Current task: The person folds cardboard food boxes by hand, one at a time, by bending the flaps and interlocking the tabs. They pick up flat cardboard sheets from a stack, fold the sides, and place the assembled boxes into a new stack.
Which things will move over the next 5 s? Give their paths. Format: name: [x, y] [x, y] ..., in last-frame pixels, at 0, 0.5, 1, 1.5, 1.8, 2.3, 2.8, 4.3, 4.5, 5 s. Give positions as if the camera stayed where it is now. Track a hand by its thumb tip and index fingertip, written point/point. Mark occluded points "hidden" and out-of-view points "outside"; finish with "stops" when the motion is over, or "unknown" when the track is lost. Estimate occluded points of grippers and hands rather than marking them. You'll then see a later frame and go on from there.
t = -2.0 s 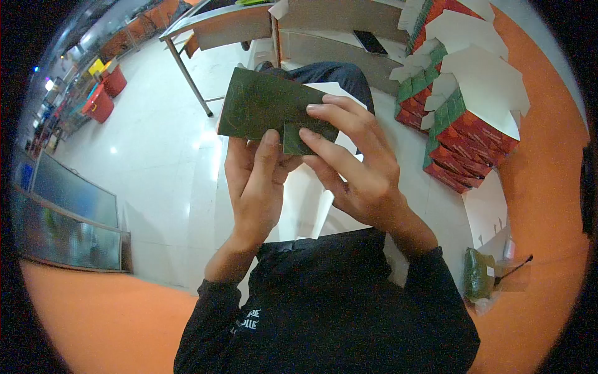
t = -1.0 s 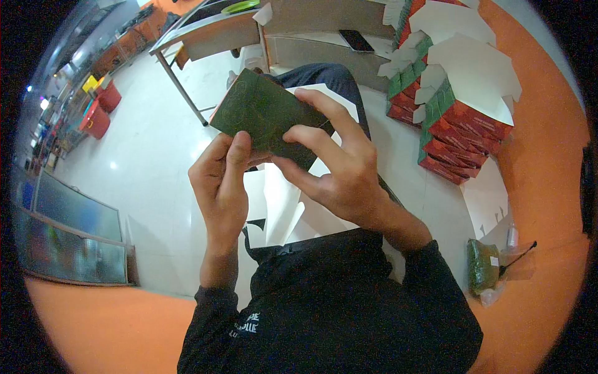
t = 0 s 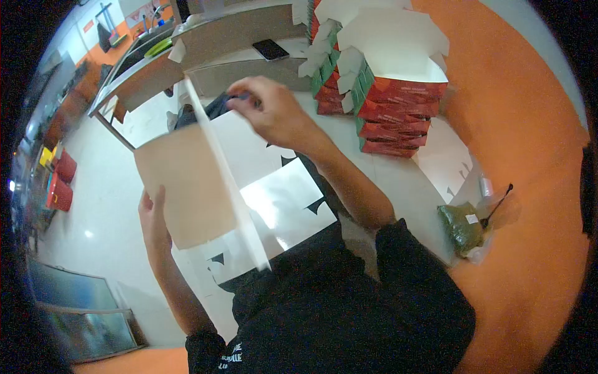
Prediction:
red and green cardboard food box: [192, 182] [197, 144] [409, 28] [401, 58] stops
red and green cardboard food box: [266, 187] [266, 187] [266, 187] [266, 187] [266, 187] [255, 195] [250, 193] [209, 163] [205, 159] [194, 184]
left hand: [159, 183]/[161, 178] [174, 195]/[183, 176] [167, 215]/[173, 195] [169, 218]/[173, 204] [165, 230]/[161, 223] [200, 232]/[192, 223] [195, 226]/[189, 219] [205, 177]/[198, 163] [182, 167]/[174, 152] [203, 174]/[192, 153]
right hand: [231, 112]/[234, 92] [236, 194]/[232, 182] [429, 55]/[440, 55] [424, 74]/[432, 69] [364, 124]/[370, 120] [302, 170]/[305, 161] [302, 167]/[301, 159] [270, 185]/[272, 157] [266, 198]/[268, 166] [265, 185]/[249, 172]

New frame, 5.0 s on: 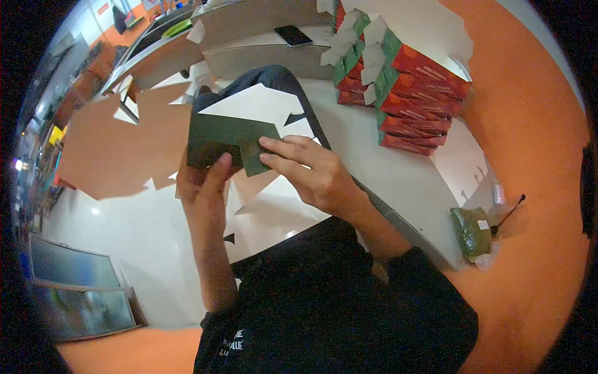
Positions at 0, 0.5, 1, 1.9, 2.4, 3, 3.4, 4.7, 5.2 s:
red and green cardboard food box: [210, 164] [223, 160] [241, 151] [249, 146] [239, 154] [231, 136] [187, 151] [244, 155] [222, 167]
left hand: [221, 155]/[210, 132] [228, 159]/[215, 138] [261, 176]/[256, 151] [239, 189]/[242, 183] [236, 187]/[240, 179] [224, 175]/[220, 151] [172, 173]/[175, 146] [195, 232]/[193, 205] [205, 189]/[210, 178]
right hand: [285, 171]/[270, 155] [282, 181]/[274, 165] [265, 190]/[282, 153] [293, 186]/[282, 178] [280, 193]/[266, 178] [244, 219]/[244, 196] [250, 219]/[238, 193] [304, 100]/[279, 95] [247, 193]/[234, 166]

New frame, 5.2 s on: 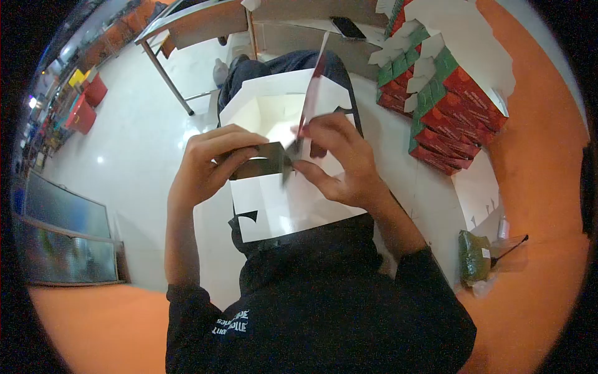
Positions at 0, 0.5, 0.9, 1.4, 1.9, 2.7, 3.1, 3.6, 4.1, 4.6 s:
red and green cardboard food box: [280, 131] [282, 138] [281, 132] [275, 103] [369, 81] [488, 76] [482, 76] stops
stack of flat cardboard box sheets: [290, 196] [290, 196] [290, 196] [290, 196] [290, 196] [290, 196] [290, 196] [290, 196] [290, 153] [278, 149]
left hand: [250, 150]/[259, 140] [247, 162]/[249, 147] [250, 151]/[253, 145] [277, 138]/[277, 122] [266, 164]/[271, 153] [242, 222]/[234, 207] [258, 243]/[247, 214] [256, 244]/[247, 217] [241, 205]/[235, 198] [225, 191]/[226, 190]
right hand: [299, 164]/[297, 132] [305, 135]/[319, 110] [299, 141]/[310, 113] [277, 184]/[291, 103] [426, 120]/[435, 102] [521, 108]/[518, 98] [515, 102]/[512, 95] [479, 128]/[486, 115] [320, 215]/[314, 202] [313, 206]/[303, 197]

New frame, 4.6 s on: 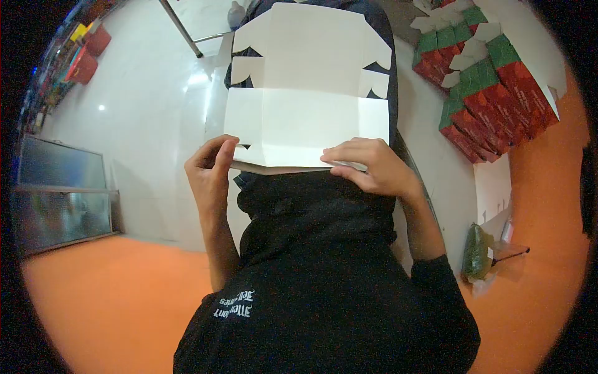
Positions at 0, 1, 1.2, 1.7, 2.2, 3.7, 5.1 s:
left hand: [230, 139]/[232, 139] [221, 132]/[231, 140] [226, 138]/[229, 138] [236, 151]/[228, 136] [238, 147]/[230, 135] [234, 165]/[224, 149] [261, 153]/[256, 156]
right hand: [337, 170]/[327, 157] [331, 155]/[322, 153] [330, 154]/[322, 153] [327, 160]/[322, 158] [325, 166]/[322, 158] [327, 139]/[324, 143] [320, 141]/[314, 147]

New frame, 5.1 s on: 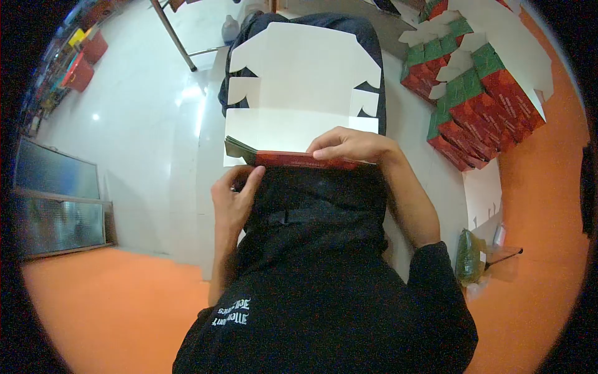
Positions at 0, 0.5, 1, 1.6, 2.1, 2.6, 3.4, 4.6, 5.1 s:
stack of flat cardboard box sheets: [303, 107] [304, 107] [317, 107] [311, 115] stops
left hand: [259, 169]/[254, 172] [273, 165]/[266, 173] [264, 170]/[263, 173] [258, 175]/[252, 183] [260, 174]/[256, 187] [259, 174]/[254, 184] [261, 176]/[250, 185] [261, 178]/[256, 184] [250, 176]/[245, 187]
right hand: [314, 158]/[308, 163] [311, 169]/[307, 168] [313, 172]/[306, 170] [468, 196]/[474, 195] [469, 222]/[475, 214] [474, 210]/[483, 205] [476, 199]/[485, 202] [519, 208]/[519, 209] unknown

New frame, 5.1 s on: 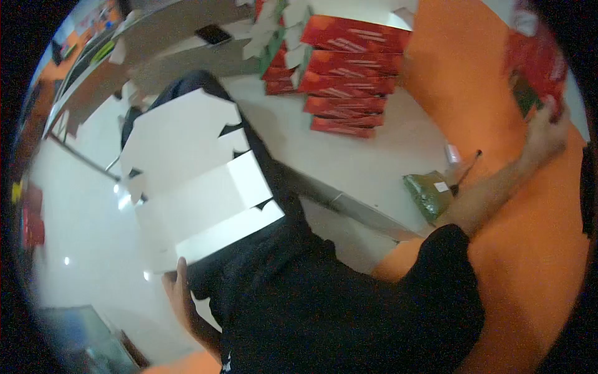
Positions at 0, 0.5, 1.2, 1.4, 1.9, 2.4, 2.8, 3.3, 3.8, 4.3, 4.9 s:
stack of flat cardboard box sheets: [196, 180] [167, 261] hidden hidden hidden hidden hidden hidden hidden [235, 223] [235, 223]
flat die-cut cardboard box sheet: [534, 56] [174, 170] [177, 190] [180, 190] [180, 192] [185, 182] [186, 183] [175, 170] [179, 184] [164, 170] [175, 178]
left hand: [179, 260]/[185, 269] [169, 267]/[156, 263] [177, 277]/[164, 267] [178, 276]/[165, 264] [176, 268]/[170, 254] [179, 230]/[175, 228] [180, 239]/[181, 233] [181, 243]/[177, 227] [189, 262]/[186, 251] [194, 237]/[190, 219] [151, 231]/[143, 228]
right hand: [548, 94]/[556, 97] [246, 216]/[219, 215] [258, 234]/[241, 226] [258, 236]/[242, 226] [250, 230]/[236, 225] [231, 209]/[224, 203] [237, 213]/[228, 210] [241, 207]/[223, 198] [259, 220]/[252, 207] [250, 184]/[238, 174] [234, 159]/[242, 141]

